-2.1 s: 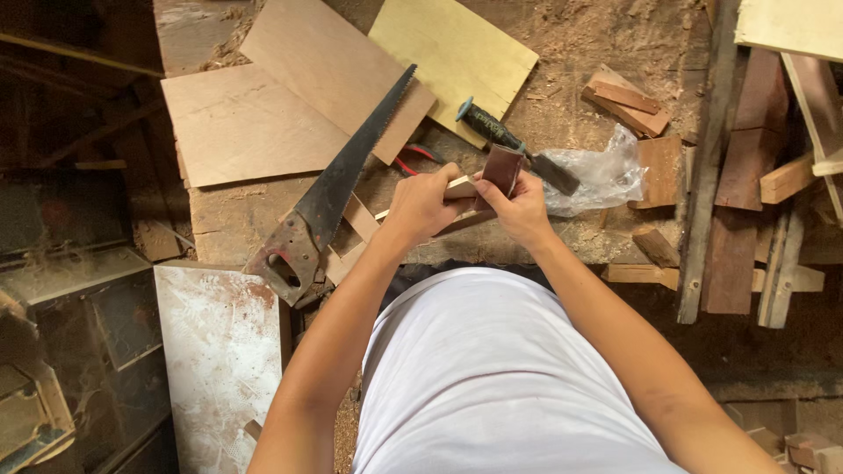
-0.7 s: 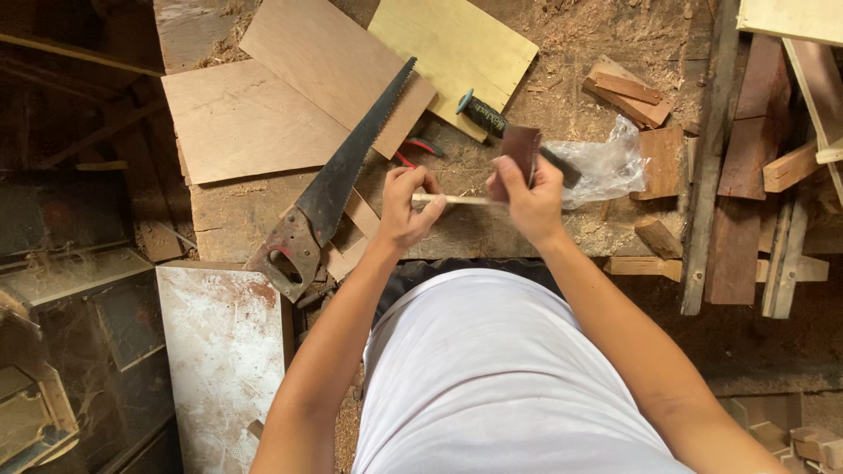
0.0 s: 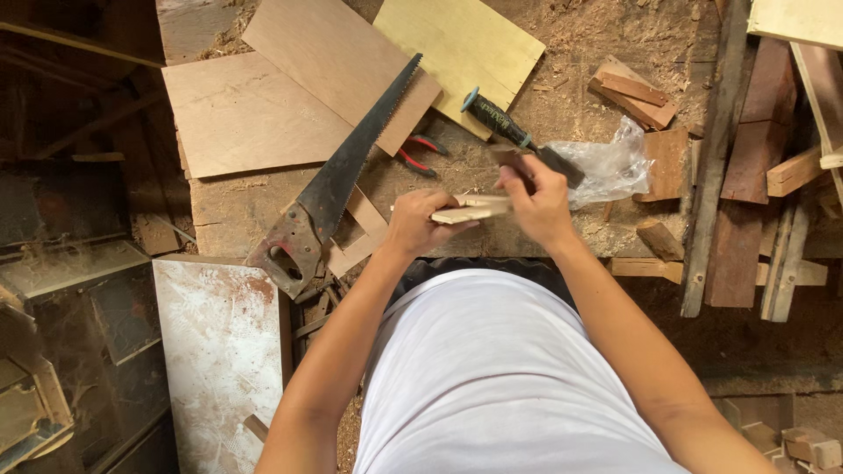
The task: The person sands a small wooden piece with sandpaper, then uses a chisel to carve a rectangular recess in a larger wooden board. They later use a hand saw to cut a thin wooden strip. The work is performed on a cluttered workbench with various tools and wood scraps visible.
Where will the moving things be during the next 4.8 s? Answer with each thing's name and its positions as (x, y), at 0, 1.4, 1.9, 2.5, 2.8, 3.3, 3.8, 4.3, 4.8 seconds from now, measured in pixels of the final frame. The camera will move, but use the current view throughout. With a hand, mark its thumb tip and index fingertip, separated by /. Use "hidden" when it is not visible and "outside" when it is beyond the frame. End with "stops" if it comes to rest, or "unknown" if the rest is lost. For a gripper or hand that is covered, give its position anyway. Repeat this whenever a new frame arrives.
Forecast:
folded brown sandpaper: (514, 163) (491, 173) (498, 174) (495, 161) (502, 152) (506, 162) (504, 153) (492, 171) (479, 210)
plywood square with rectangular cutout: (461, 211) (466, 214) (468, 213) (462, 208) (462, 198) (460, 202) (455, 195) (448, 215) (434, 250)
left hand: (476, 221)/(456, 213) (475, 202)/(467, 190) (479, 207)/(472, 191) (476, 199)/(465, 173) (477, 189)/(458, 161) (476, 195)/(464, 182) (472, 199)/(459, 185) (463, 219)/(447, 203) (448, 240)/(439, 213)
right hand: (506, 172)/(503, 177) (484, 181)/(489, 177) (485, 181)/(493, 179) (486, 171)/(488, 166) (488, 154)/(489, 170) (485, 166)/(483, 174) (489, 161)/(486, 171) (475, 181)/(474, 192) (468, 215)/(462, 218)

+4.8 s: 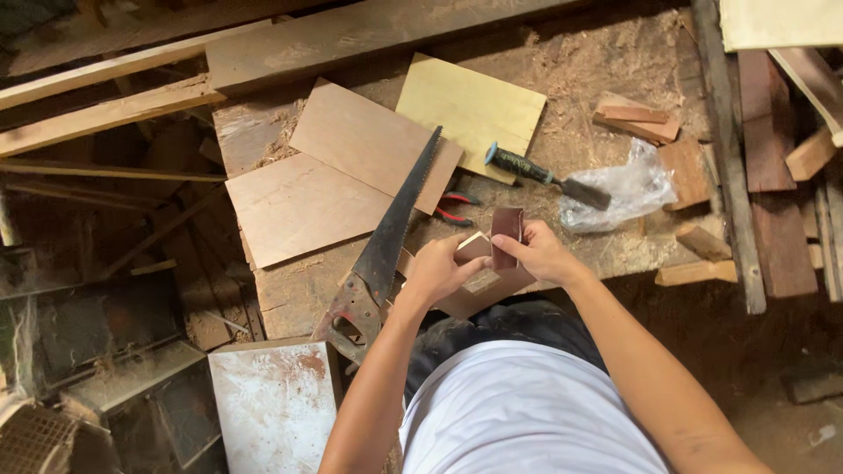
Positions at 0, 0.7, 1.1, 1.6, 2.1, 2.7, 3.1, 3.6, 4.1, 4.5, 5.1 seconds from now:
folded brown sandpaper: (506, 234) (512, 202) (511, 190) (505, 192) (504, 209) (508, 185) (523, 160) (539, 163) (502, 192) (501, 193) (505, 204)
plywood square with rectangular cutout: (476, 276) (492, 242) (487, 230) (487, 233) (483, 241) (482, 228) stops
left hand: (487, 264)/(472, 244) (497, 221)/(476, 206) (499, 217)/(482, 199) (494, 219)/(479, 205) (491, 224)/(478, 214) (496, 217)/(481, 207) (489, 213)/(471, 208) (490, 213)/(469, 207) (490, 216)/(471, 208) (492, 217)/(469, 205) (489, 219)/(470, 216)
right hand: (498, 241)/(492, 245) (504, 206)/(498, 218) (501, 194)/(504, 214) (495, 196)/(500, 220) (494, 215)/(491, 214) (491, 186)/(500, 208) (520, 151)/(515, 177) (539, 134)/(508, 159) (496, 190)/(493, 188) (491, 193)/(489, 194) (498, 197)/(488, 209)

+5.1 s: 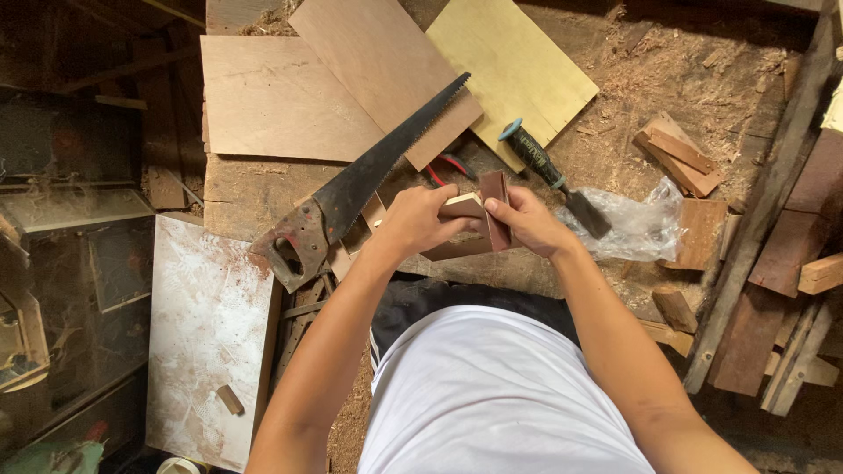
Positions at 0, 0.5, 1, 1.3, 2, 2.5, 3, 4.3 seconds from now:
folded brown sandpaper: (495, 208) (490, 213) (484, 199) (493, 217) (491, 207) (492, 191) (489, 184) (536, 164)
plywood square with rectangular cutout: (457, 226) (451, 229) (449, 231) (450, 235) (450, 234) (447, 223) (443, 216) (449, 228)
right hand: (490, 199)/(477, 204) (485, 206)/(466, 202) (477, 189)/(463, 206) (486, 203)/(469, 204) (473, 199)/(472, 211) (478, 182)/(477, 199) (473, 179)/(472, 197) (541, 147)/(526, 150)

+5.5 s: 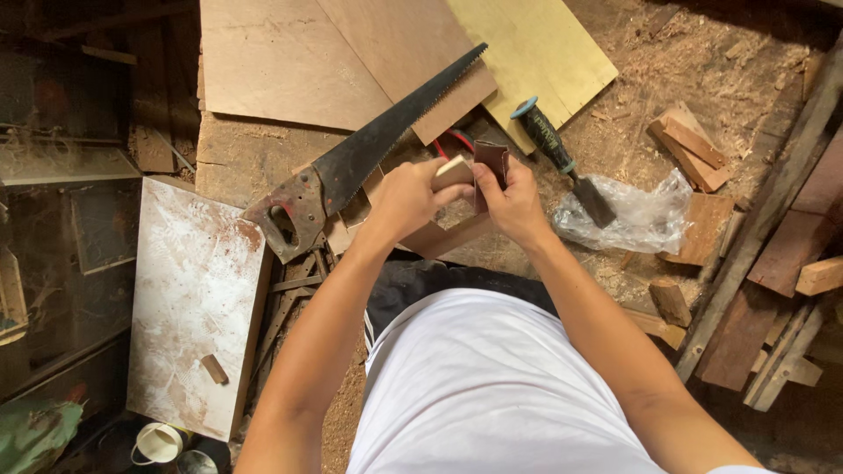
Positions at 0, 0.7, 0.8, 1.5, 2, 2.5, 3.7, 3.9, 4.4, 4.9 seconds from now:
folded brown sandpaper: (491, 170) (494, 162) (494, 173) (493, 162) (491, 165) (489, 167) (486, 158) (494, 168) (489, 182) (482, 187)
left hand: (472, 194)/(453, 177) (469, 196)/(449, 181) (471, 196)/(455, 179) (471, 202)/(447, 189) (466, 208)/(449, 186) (464, 208)/(449, 191) (464, 206)/(445, 192) (462, 201)/(441, 190) (459, 199)/(435, 189) (456, 200)/(443, 184)
right hand: (476, 171)/(476, 175) (482, 162)/(475, 174) (480, 170)/(474, 171) (479, 167)/(471, 180) (477, 165)/(469, 177) (475, 166)/(467, 174) (473, 156)/(465, 163) (491, 160)/(476, 170) (477, 186)/(475, 181) (470, 192)/(476, 177)

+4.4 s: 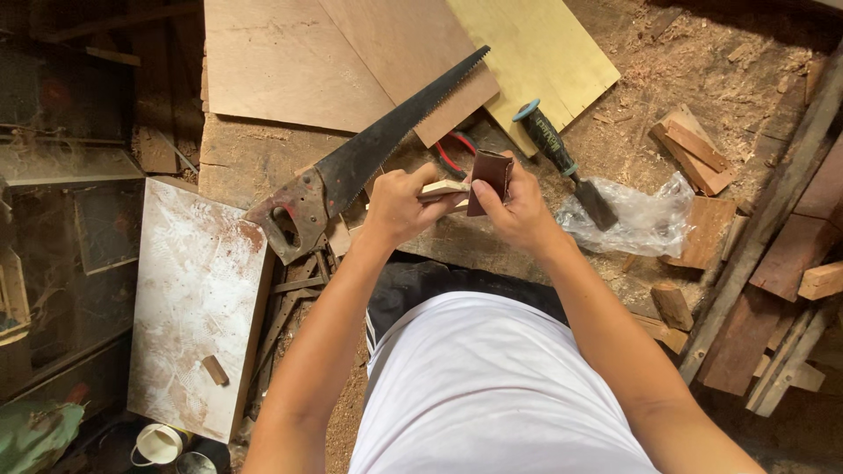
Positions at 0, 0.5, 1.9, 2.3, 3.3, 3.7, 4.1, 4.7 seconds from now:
folded brown sandpaper: (489, 180) (482, 185) (484, 156) (515, 147) (409, 187) (428, 196) (478, 208) (535, 257)
plywood square with rectangular cutout: (439, 196) (438, 197) (441, 194) (386, 174) (346, 118) stops
plywood square with rectangular cutout: (353, 216) (353, 216) (353, 216) (353, 216) (356, 186) (381, 190) (426, 185) (461, 212)
hand saw: (353, 162) (353, 162) (353, 162) (353, 162) (403, 128) (404, 125) (392, 119) (392, 119)
left hand: (459, 197)/(435, 187) (456, 199)/(443, 182) (468, 196)/(445, 189) (349, 152)/(369, 159) (353, 218)/(322, 156) (343, 198)/(319, 149) (368, 190)/(340, 146) (434, 213)/(443, 200)
right hand: (477, 185)/(475, 180) (470, 190)/(476, 176) (469, 160)/(473, 159) (504, 138)/(508, 134) (391, 196)/(415, 178) (418, 205)/(443, 185) (471, 211)/(489, 190) (563, 234)/(540, 230)

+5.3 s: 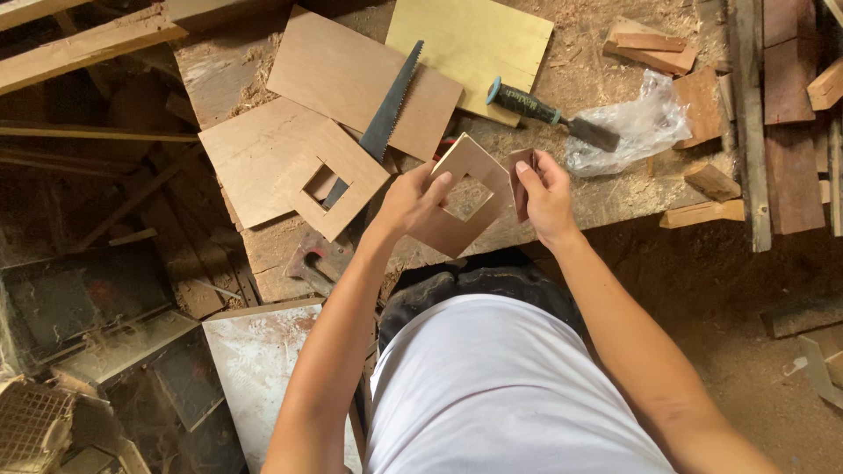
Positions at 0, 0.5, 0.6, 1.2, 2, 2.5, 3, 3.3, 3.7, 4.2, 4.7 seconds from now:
folded brown sandpaper: (522, 182) (510, 162) (498, 162) (509, 157) (508, 166) (500, 169) (486, 178) (481, 178) (493, 162) (498, 160) (517, 149)
plywood square with rectangular cutout: (461, 196) (450, 190) (455, 194) (437, 195) (465, 195) (460, 186) (467, 199) (467, 197) (471, 185) (474, 182) (485, 181)
left hand: (448, 177)/(448, 175) (454, 201)/(459, 180) (458, 205)/(461, 181) (400, 177)/(417, 186) (457, 216)/(464, 205) (467, 204)/(461, 203) (475, 211)/(468, 198) (474, 210)/(467, 199) (474, 209)/(468, 200) (477, 211)/(468, 193) (487, 212)/(473, 188)
right hand: (521, 164)/(513, 156) (485, 168)/(498, 158) (475, 172)/(483, 158) (506, 156)/(499, 143) (483, 169)/(486, 157) (493, 167)/(485, 156) (470, 180)/(493, 166) (472, 176)/(494, 167) (479, 156)/(497, 157) (478, 156)/(486, 155) (520, 130)/(523, 130)

